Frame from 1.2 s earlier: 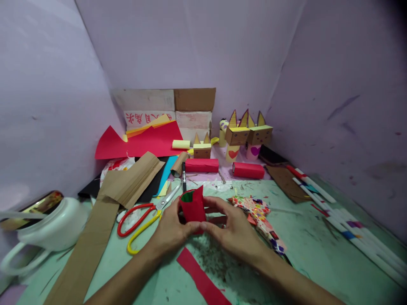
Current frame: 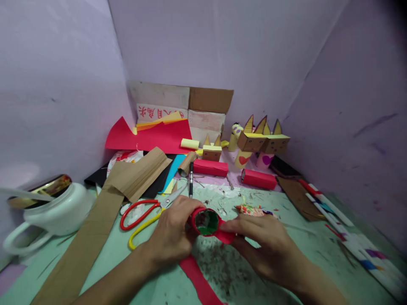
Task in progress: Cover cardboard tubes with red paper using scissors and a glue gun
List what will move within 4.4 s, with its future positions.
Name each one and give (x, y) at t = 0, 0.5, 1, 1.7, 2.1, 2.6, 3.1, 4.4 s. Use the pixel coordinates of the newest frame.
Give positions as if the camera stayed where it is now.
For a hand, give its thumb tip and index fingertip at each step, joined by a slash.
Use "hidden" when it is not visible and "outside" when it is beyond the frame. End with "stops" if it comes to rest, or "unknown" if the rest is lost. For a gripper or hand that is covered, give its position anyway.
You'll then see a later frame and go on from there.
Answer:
red paper-covered cardboard tube: (205, 222) (206, 225) (207, 224) (199, 216) (209, 222) (213, 242) (211, 244) (221, 234)
left hand: (195, 227)/(207, 218) (191, 226)/(206, 219) (189, 227)/(206, 217) (208, 232)/(205, 206) (214, 235)/(209, 207) (211, 235)/(208, 217) (208, 217)/(212, 215) (195, 215)/(196, 222)
right hand: (231, 235)/(220, 232) (233, 234)/(219, 238) (239, 236)/(223, 242) (225, 229)/(230, 189) (204, 239)/(199, 207) (216, 219)/(194, 222) (208, 232)/(196, 219) (218, 209)/(206, 225)

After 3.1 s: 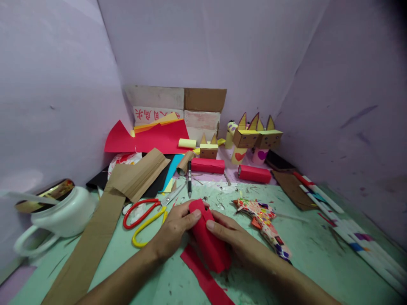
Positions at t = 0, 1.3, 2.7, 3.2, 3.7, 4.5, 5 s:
red paper-covered cardboard tube: (209, 236) (218, 226) (226, 222) (228, 220) (226, 224) stops
scissors with red and yellow handles: (159, 209) (159, 209) (166, 202) (178, 216) (182, 222) stops
left hand: (205, 211)/(210, 210) (193, 210)/(195, 217) (179, 199)/(180, 200) (163, 228)/(187, 199) (166, 226)/(194, 198) (168, 229)/(192, 206) (168, 229)/(192, 210)
right hand: (205, 224)/(194, 214) (215, 204)/(204, 219) (219, 209)/(211, 213) (219, 212)/(216, 214) (212, 216)/(219, 222) (209, 221)/(216, 225) (210, 218)/(213, 222)

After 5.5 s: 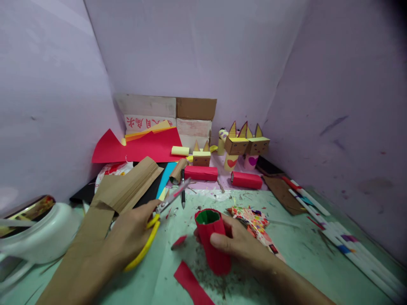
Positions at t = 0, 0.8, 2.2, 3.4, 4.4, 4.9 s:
red paper-covered cardboard tube: (213, 241) (207, 254) (225, 253) (221, 244) (220, 226) (220, 221)
scissors with red and yellow handles: (153, 219) (150, 214) (165, 233) (176, 243) (173, 240) (170, 239)
left hand: (162, 221)/(169, 213) (167, 220)/(164, 203) (159, 240)/(184, 215) (157, 247)/(189, 224) (153, 243)/(180, 223) (150, 243)/(179, 225)
right hand: (210, 243)/(200, 228) (207, 271)/(198, 205) (238, 297)/(201, 253) (226, 275)/(211, 249) (225, 255)/(209, 224) (226, 242)/(211, 216)

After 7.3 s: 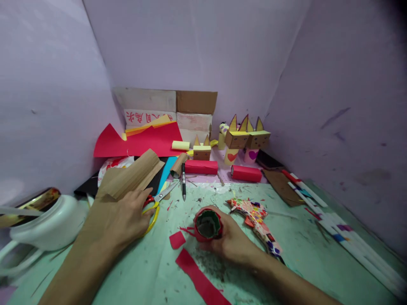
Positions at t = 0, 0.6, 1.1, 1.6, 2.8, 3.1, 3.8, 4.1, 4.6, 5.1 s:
red paper-covered cardboard tube: (207, 226) (206, 232) (209, 238) (209, 240) (205, 239) (203, 239) (205, 237) stops
small square red paper scrap: (177, 240) hidden hidden hidden (178, 241) (179, 242) (199, 235) (204, 231) (208, 228) (206, 228)
left hand: (153, 207)/(154, 192) (202, 248)/(204, 223) (203, 254)/(215, 232) (210, 262)/(215, 237) (173, 237)/(182, 238) (173, 240)/(173, 235) (185, 237)/(199, 236) (190, 237)/(201, 242) (190, 236)/(209, 221) (198, 225)/(204, 237)
right hand: (200, 249)/(197, 225) (201, 251)/(201, 205) (211, 247)/(204, 225) (208, 254)/(201, 238) (207, 244)/(207, 245) (206, 244)/(205, 244) (205, 243)/(202, 241) stops

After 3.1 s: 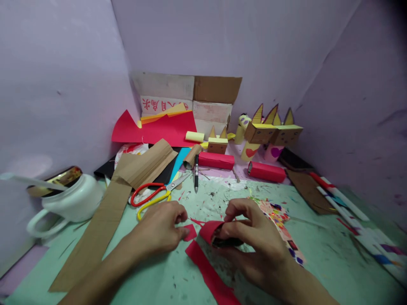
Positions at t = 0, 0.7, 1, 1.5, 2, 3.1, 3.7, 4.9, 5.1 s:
red paper-covered cardboard tube: (218, 235) (220, 232) (222, 232) (224, 230) (222, 230) (220, 232) (222, 229) (223, 230) (217, 230)
small square red paper scrap: (189, 232) (215, 231) (219, 228) (221, 224) (220, 224) (218, 225) (221, 225) stops
left hand: (184, 229)/(184, 224) (201, 230)/(218, 232) (205, 231)/(218, 238) (206, 230)/(227, 217) (214, 220)/(221, 233) (199, 222)/(223, 216) (207, 223)/(215, 234) (208, 226)/(227, 226) (199, 242)/(221, 206)

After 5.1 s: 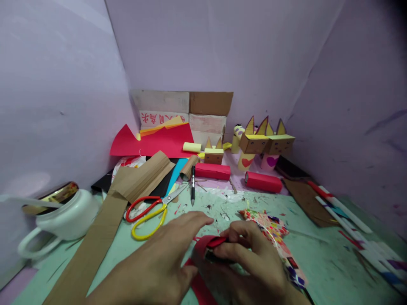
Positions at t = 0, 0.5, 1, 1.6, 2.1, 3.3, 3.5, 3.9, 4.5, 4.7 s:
red paper-covered cardboard tube: (210, 249) (211, 251) (210, 248) (214, 248) (219, 248) (211, 248) (215, 253) (213, 256) (220, 246) (216, 241)
left hand: (191, 263)/(214, 222) (207, 274)/(225, 241) (203, 252)/(219, 252) (192, 243)/(213, 244) (212, 240)/(215, 233) (197, 265)/(216, 222) (214, 277)/(230, 250) (214, 274)/(229, 258) (220, 258)/(226, 230) (221, 257)/(225, 233)
right hand: (216, 258)/(215, 255) (214, 262)/(217, 257) (220, 248)/(215, 259) (215, 249)/(214, 257) (214, 246)/(213, 257) (214, 251)/(215, 250) (217, 266)/(220, 230) (226, 254)/(214, 246) (231, 238)/(229, 233) (229, 245)/(225, 234)

